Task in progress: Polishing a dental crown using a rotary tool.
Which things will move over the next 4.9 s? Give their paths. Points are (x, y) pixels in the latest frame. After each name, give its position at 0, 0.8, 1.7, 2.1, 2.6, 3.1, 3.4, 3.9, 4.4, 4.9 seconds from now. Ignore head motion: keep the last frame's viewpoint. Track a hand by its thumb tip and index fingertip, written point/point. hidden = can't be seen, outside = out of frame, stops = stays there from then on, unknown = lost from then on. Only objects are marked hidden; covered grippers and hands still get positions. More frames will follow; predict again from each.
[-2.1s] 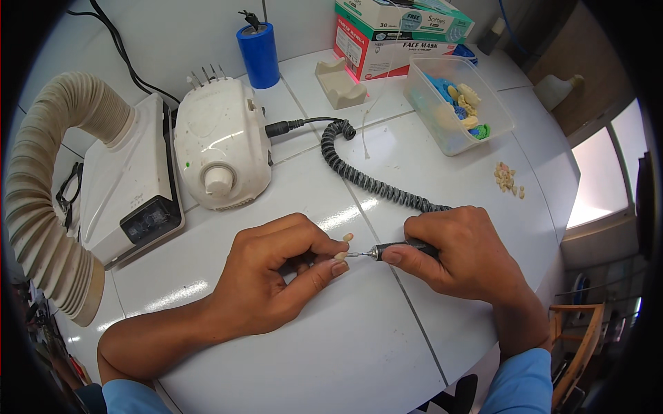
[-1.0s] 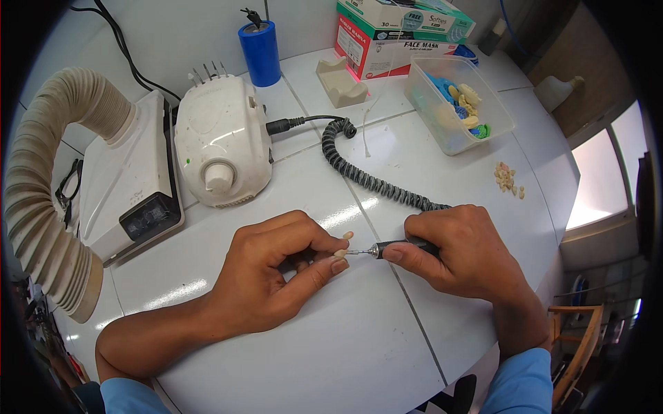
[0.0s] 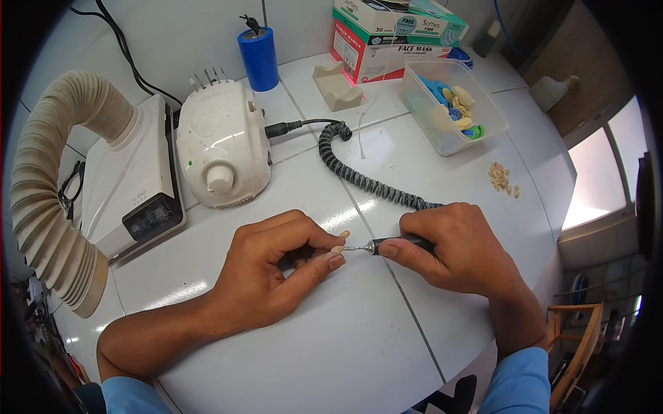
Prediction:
small ivory dental crown: (337, 249) (336, 256) (337, 251) (338, 251) (337, 251) (336, 251) (335, 250) (336, 249) (331, 248) (278, 209)
black rotary tool handpiece: (402, 243) (401, 245) (401, 244) (401, 245) (400, 245) (400, 245) (400, 244) (401, 243) (397, 243) (332, 221)
left hand: (334, 261)/(335, 250) (332, 266)/(333, 253) (332, 262)/(338, 249) (332, 259)/(340, 247) (334, 260)/(339, 248) (334, 259)/(337, 250) (333, 260)/(337, 249) (334, 259)/(337, 249) (330, 260)/(328, 248) (284, 213)/(280, 210)

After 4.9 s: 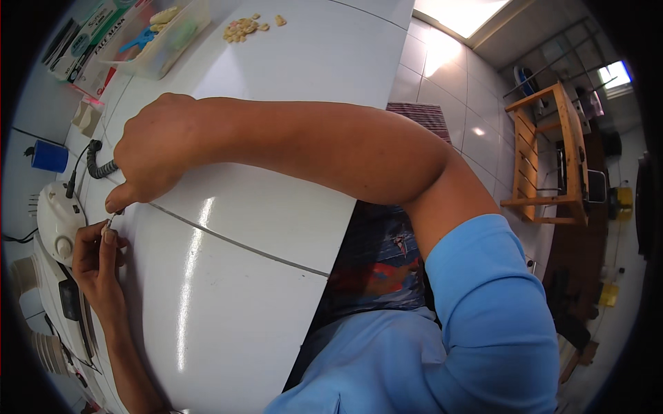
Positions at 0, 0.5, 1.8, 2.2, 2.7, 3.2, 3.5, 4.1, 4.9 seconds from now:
small ivory dental crown: (105, 231) (104, 225) (128, 216) (131, 215) (133, 221) (136, 228) (138, 230) stops
black rotary tool handpiece: (118, 211) (118, 207) (155, 175) (157, 173) (160, 178) (163, 184) stops
left hand: (106, 230)/(110, 229) (104, 225)/(107, 224) (132, 224)/(130, 214) (135, 222)/(134, 214) (136, 227)/(135, 215) (139, 237)/(136, 220) (141, 240)/(137, 222) (142, 241)/(137, 228) (145, 242)/(136, 232)
right hand: (121, 207)/(159, 173) (118, 205)/(157, 173) (136, 199)/(192, 169) (138, 197)/(197, 168) (143, 201)/(196, 168) (150, 209)/(191, 169) stops

